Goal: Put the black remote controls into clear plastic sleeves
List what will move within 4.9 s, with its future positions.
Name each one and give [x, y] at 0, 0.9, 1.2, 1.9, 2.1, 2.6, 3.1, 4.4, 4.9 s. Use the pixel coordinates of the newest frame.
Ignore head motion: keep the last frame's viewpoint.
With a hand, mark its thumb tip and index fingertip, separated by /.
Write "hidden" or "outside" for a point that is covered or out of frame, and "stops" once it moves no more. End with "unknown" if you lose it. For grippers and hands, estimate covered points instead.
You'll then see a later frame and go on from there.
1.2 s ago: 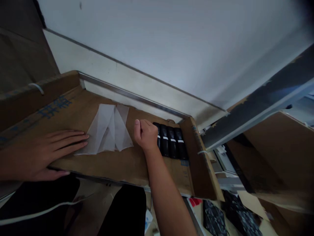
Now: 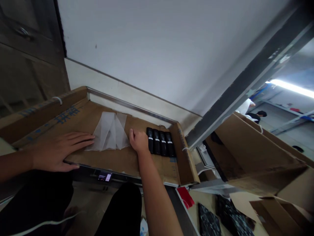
black remote control: [150, 140] [149, 139] [145, 140] [143, 136] [143, 136] [139, 136] [143, 133] [120, 150] [119, 148]
clear plastic sleeve: [99, 132] [89, 137] [89, 137] [89, 137] [89, 137] [89, 138] hidden [95, 123] [96, 123]
left hand: [80, 161]/[95, 143] [81, 160]/[86, 145] stops
right hand: [131, 131]/[132, 136] [146, 140]/[148, 135] [143, 140]/[147, 136] [141, 139]/[147, 130] [140, 139]/[147, 129] [137, 141]/[143, 131] [139, 139]/[146, 129] [121, 152]/[120, 147] [121, 150]/[122, 146]

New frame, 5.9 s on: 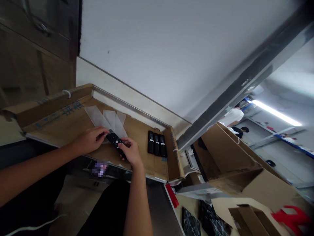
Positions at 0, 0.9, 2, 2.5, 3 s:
black remote control: [117, 144] [121, 142] [125, 138] [138, 137] [134, 136]
clear plastic sleeve: [98, 119] [101, 119] [118, 127] [140, 129] [133, 131]
left hand: [106, 134]/[109, 134] [118, 145]/[120, 141] [131, 149]/[133, 148] [136, 145]/[137, 147] [133, 141]/[134, 143]
right hand: [118, 144]/[119, 140] [126, 143]/[127, 141] [140, 138]/[133, 137] [144, 140]/[142, 140] [134, 149]/[137, 144]

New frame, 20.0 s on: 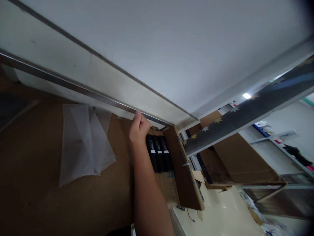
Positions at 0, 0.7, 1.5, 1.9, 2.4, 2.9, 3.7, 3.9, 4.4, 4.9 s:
black remote control: [153, 153] [153, 153] [153, 153] [153, 153] [153, 153] [153, 153] [149, 150] [146, 156] [142, 175] [142, 173]
right hand: [138, 111]/[132, 124] [124, 114]/[124, 122] [117, 114]/[118, 119] [116, 115]/[116, 117] [114, 117]/[115, 118] [113, 120]/[114, 123] [145, 149]/[150, 149] [144, 157]/[149, 154] [140, 179]/[145, 169] [140, 176]/[145, 170]

